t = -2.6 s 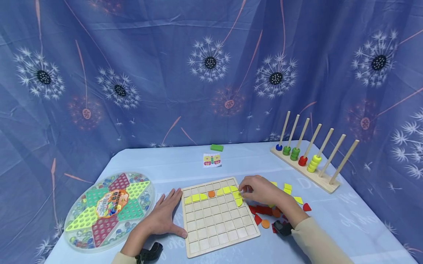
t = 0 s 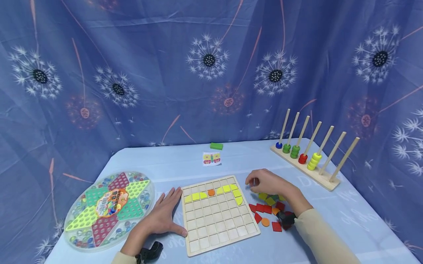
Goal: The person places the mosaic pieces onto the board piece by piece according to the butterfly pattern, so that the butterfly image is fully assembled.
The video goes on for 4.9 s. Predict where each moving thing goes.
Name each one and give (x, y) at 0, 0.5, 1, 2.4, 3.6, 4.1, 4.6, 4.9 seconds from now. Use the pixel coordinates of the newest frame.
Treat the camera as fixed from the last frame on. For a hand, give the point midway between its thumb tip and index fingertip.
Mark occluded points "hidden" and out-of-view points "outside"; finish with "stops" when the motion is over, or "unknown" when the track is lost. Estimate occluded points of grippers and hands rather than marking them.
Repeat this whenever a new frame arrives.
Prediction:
orange round tile: hidden (262, 188) (253, 187) (229, 195) stops
yellow square tile: (256, 190) (256, 190) hidden hidden (244, 189) (229, 195) (222, 197) (221, 198)
right hand: (249, 190) (261, 189) (253, 191) (240, 186) (245, 192) (229, 198) (221, 201) (220, 202)

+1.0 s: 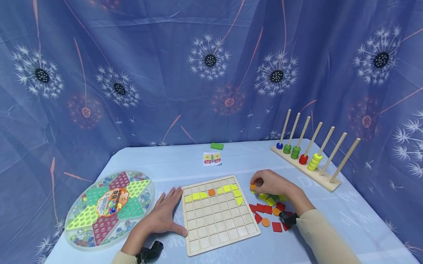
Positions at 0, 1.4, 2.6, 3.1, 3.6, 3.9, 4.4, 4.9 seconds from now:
orange round tile: (253, 187) (230, 195) stops
yellow square tile: hidden hidden (245, 189) (229, 195) (222, 197) stops
right hand: (253, 191) (241, 186) (245, 192) (230, 198) (221, 201) (220, 202) (236, 189) (260, 178)

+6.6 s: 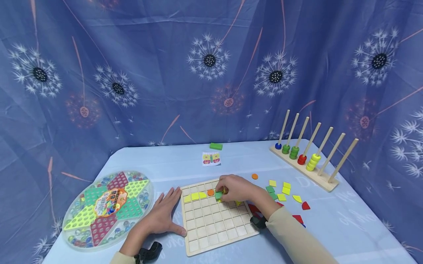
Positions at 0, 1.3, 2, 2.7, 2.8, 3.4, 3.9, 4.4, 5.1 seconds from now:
yellow square tile: (272, 183) (272, 183) (272, 183) (272, 183) (272, 183) (265, 181) (235, 189) (208, 198) (205, 202)
right hand: (218, 198) (237, 187) (270, 183) (273, 185) (273, 185) (266, 184) (235, 191) (208, 201) (218, 193)

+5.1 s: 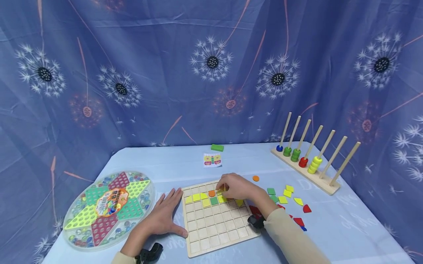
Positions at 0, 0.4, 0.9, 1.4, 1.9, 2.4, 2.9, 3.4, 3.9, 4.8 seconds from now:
orange round tile: (256, 178) (255, 178) (254, 178) (241, 183) (213, 195) (200, 204) stops
right hand: (219, 194) (248, 177) (254, 182) (240, 187) (212, 200) (199, 208) (196, 210) (200, 207) (232, 199) (262, 203)

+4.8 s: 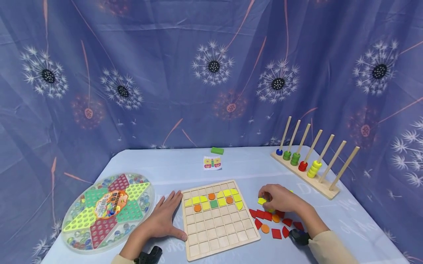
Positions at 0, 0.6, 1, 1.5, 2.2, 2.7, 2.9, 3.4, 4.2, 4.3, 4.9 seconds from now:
yellow square tile: (262, 201) (253, 198) (226, 201) (197, 208) (189, 210) stops
right hand: (262, 206) (252, 202) (226, 205) (197, 211) (190, 213) (210, 204) (228, 200) (278, 197) (291, 209) stops

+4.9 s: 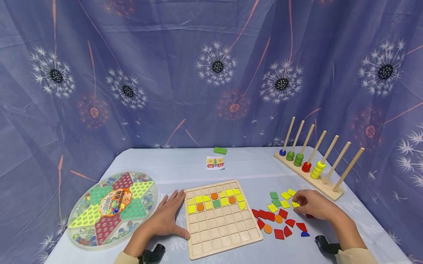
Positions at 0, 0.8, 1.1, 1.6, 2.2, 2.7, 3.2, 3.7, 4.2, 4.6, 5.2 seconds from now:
yellow quarter-circle tile: (295, 205) (241, 203) (215, 212) (192, 216) stops
yellow square tile: (272, 208) (272, 208) (272, 208) (272, 208) (272, 208) (272, 208) (272, 208) (272, 208) (264, 203) (240, 207) (208, 212)
right hand: (294, 210) (239, 208) (214, 217) (191, 223) (192, 221) (207, 205) (256, 195) (273, 208) (263, 207) (239, 211) (207, 215)

